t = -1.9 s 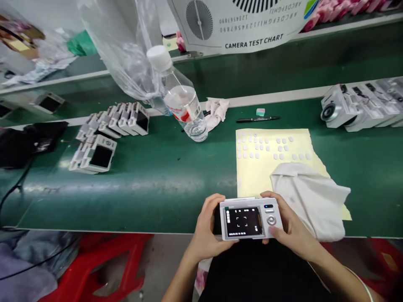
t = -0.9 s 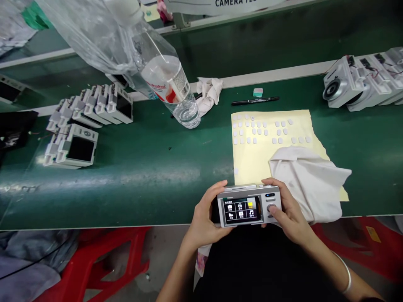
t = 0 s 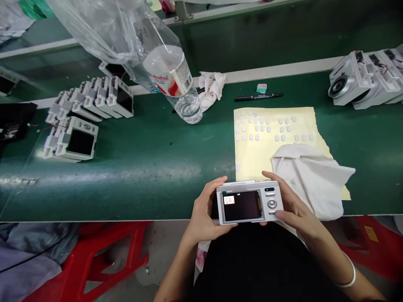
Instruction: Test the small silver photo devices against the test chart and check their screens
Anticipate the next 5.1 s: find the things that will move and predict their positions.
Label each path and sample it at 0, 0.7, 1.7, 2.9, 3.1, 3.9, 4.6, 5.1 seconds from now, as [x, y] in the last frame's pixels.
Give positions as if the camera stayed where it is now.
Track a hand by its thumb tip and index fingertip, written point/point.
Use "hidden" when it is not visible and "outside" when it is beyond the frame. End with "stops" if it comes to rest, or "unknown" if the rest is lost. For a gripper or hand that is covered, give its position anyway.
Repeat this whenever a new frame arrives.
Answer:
right hand: [273, 211]/[261, 174] [267, 202]/[263, 177] [263, 199]/[262, 176] [292, 189]/[261, 175] [291, 188]/[261, 170] [267, 206]/[264, 171] [266, 204]/[263, 172] [264, 199]/[264, 174]

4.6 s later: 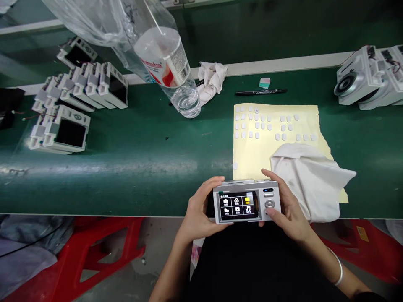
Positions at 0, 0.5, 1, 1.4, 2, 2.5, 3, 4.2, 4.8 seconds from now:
silver compact camera: [247, 202] [247, 202] [248, 202] [249, 204] [249, 207] [249, 207] [250, 207] [270, 222] [287, 224]
left hand: [234, 222]/[222, 182] [233, 218]/[223, 183] [233, 220]/[223, 183] [234, 222]/[225, 185] [233, 223]/[227, 187] [234, 225]/[226, 187] [234, 223]/[227, 187] [243, 268]/[234, 194] outside/[247, 225]
right hand: [262, 205]/[261, 172] [260, 200]/[262, 174] [266, 200]/[261, 176] [277, 202]/[263, 182] [285, 204]/[262, 188] [290, 203]/[261, 187] [293, 204]/[261, 188] outside/[294, 189] [329, 272]/[293, 154]

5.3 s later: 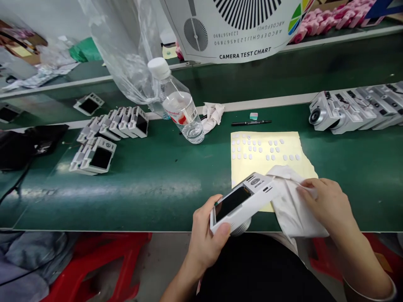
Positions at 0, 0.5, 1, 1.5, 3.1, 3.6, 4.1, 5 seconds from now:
silver compact camera: [242, 204] [247, 198] [240, 198] [236, 201] [240, 207] [257, 211] [267, 201] [249, 198]
white wiping cloth: [295, 204] [293, 210] [259, 210] [254, 216] [269, 204] [276, 187] [282, 172] [282, 172]
left hand: [229, 220]/[230, 205] [243, 218]/[231, 198] [239, 219]/[226, 201] [232, 222]/[222, 200] [242, 235]/[220, 195] [272, 228]/[248, 191] [243, 237]/[251, 243] [239, 221]/[221, 190]
right hand: [297, 183]/[298, 182] [286, 227]/[292, 234] [251, 201]/[256, 207] [248, 190]/[254, 196] [271, 179]/[261, 178] [256, 188]/[247, 202] [291, 175]/[286, 180] [279, 192]/[266, 170]

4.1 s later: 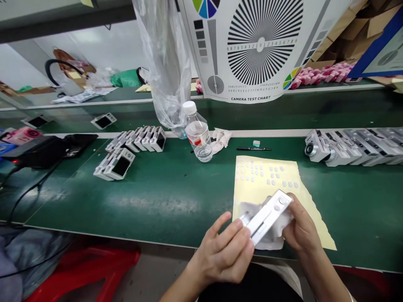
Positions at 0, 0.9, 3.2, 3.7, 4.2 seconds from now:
silver compact camera: [266, 218] [258, 211] hidden [243, 111] [243, 111]
silver camera with loose wires: [315, 147] [315, 147] [315, 147] [310, 139] [275, 164]
left hand: [243, 246]/[250, 253] [240, 234]/[225, 206] [261, 115]/[258, 107] [322, 144]/[315, 130] [256, 146]/[272, 156]
right hand: [287, 198]/[284, 204] [276, 211]/[265, 190] outside outside unknown

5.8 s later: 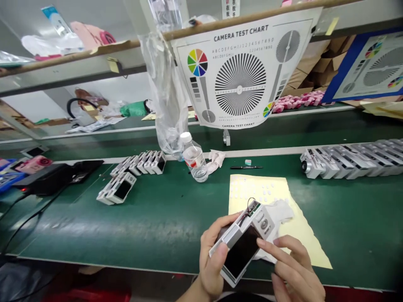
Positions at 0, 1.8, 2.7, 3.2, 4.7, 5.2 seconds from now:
silver camera with loose wires: [242, 243] [398, 182] stops
silver camera with loose wires: [310, 164] [289, 163] [247, 234] [246, 247] [225, 231] [228, 228]
small black memory card: hidden hidden hidden [286, 249] [260, 227] hidden
left hand: [227, 240]/[241, 218] [292, 156]/[292, 157] [234, 220]/[244, 205] [236, 241]/[221, 203] [227, 244]/[199, 211] [230, 245]/[205, 209]

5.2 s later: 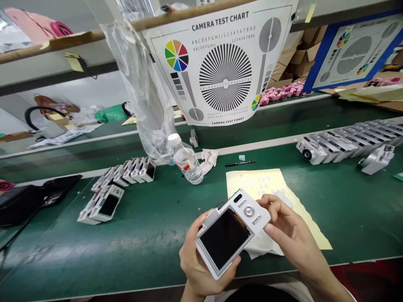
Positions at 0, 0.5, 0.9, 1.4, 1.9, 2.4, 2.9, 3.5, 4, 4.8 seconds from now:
silver camera with loose wires: [232, 232] [240, 221] [243, 223] [248, 225] [252, 225] [253, 256] [251, 255] [250, 252] [250, 256] [250, 258]
left hand: [237, 251]/[205, 216] [235, 237]/[228, 213] [239, 241]/[229, 215] [250, 245]/[233, 218] [253, 243]/[236, 219] [247, 280]/[236, 237] [251, 283]/[227, 227] [249, 282]/[226, 226] [250, 283]/[227, 231] [253, 283]/[233, 236]
right hand: [264, 221]/[269, 223] [259, 217]/[248, 195] [263, 219]/[252, 199] [265, 212]/[257, 205] [270, 214]/[260, 205] [298, 265]/[261, 226] [317, 271]/[257, 226] [301, 250]/[257, 226] [301, 253]/[257, 229] [258, 232]/[250, 222]

